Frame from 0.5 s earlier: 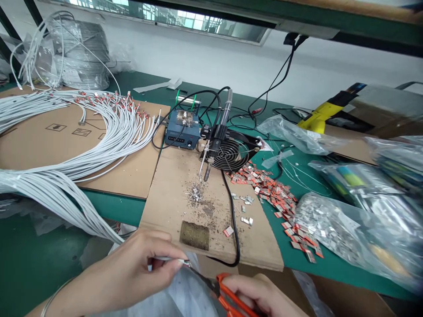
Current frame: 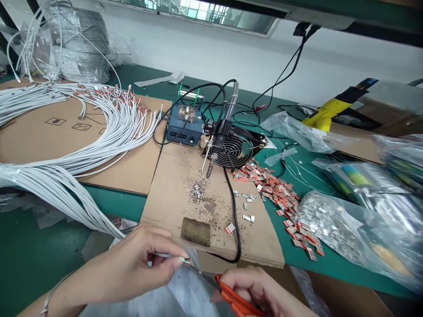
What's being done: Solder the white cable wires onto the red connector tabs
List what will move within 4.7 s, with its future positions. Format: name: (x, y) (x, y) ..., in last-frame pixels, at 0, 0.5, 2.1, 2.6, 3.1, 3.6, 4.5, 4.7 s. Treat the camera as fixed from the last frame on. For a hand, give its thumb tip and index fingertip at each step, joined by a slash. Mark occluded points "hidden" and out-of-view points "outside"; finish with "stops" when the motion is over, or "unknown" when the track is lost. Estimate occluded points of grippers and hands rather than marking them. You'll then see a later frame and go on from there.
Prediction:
white cable: (165, 255) (164, 256) (165, 248) (164, 244) (177, 237) stops
orange-handled scissors: hidden (227, 294) hidden hidden hidden (216, 254) (199, 267) (215, 264)
left hand: (178, 257)/(179, 278) (179, 261)/(187, 277) (179, 252)/(187, 267) (179, 246)/(187, 260) (180, 237)/(187, 243) (179, 242)/(180, 249) (183, 237)/(178, 247) (178, 235)/(176, 245)

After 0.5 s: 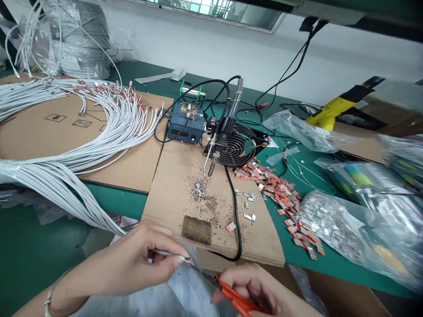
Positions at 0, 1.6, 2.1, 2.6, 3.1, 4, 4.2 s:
white cable: (165, 254) (166, 246) (165, 242) (178, 236) stops
orange-handled scissors: (229, 292) hidden hidden hidden (219, 253) (202, 266) (218, 263)
left hand: (180, 259)/(188, 275) (180, 250)/(188, 265) (180, 244)/(188, 257) (181, 235)/(188, 241) (180, 240)/(181, 247) (184, 235)/(179, 245) (180, 233)/(177, 243)

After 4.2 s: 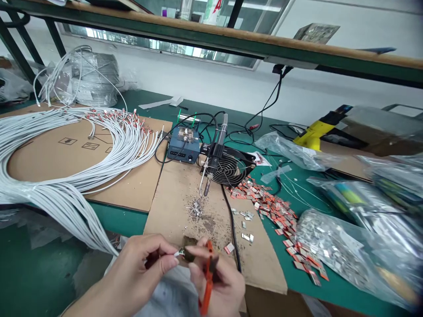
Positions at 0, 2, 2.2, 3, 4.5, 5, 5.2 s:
white cable: (176, 254) (184, 275) (184, 258) (185, 218) (197, 199) stops
red metal connector tab: (229, 248) (229, 248) (229, 248) (229, 247) (207, 204) stops
orange-handled scissors: (209, 277) hidden (315, 258) (324, 215) stops
left hand: (178, 253)/(175, 264) (183, 270)/(191, 280) unknown

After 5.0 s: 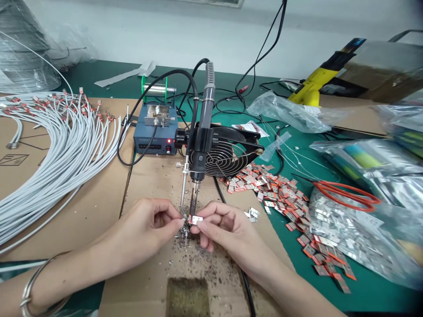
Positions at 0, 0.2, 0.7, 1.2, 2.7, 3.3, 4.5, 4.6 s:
white cable: (178, 221) (179, 222) (179, 222) (180, 221) (181, 223) (179, 223) (164, 226) (164, 226)

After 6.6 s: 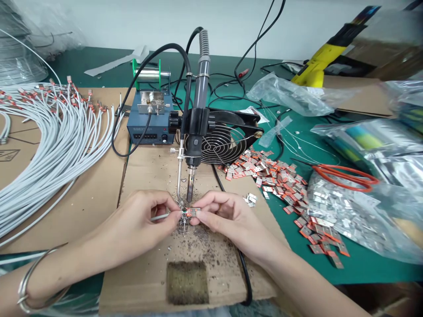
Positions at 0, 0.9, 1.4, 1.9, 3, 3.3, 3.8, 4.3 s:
left hand: (179, 215)/(179, 225) (179, 212)/(179, 222) (178, 214)/(176, 224) (179, 218)/(178, 231) (180, 206)/(180, 216) stops

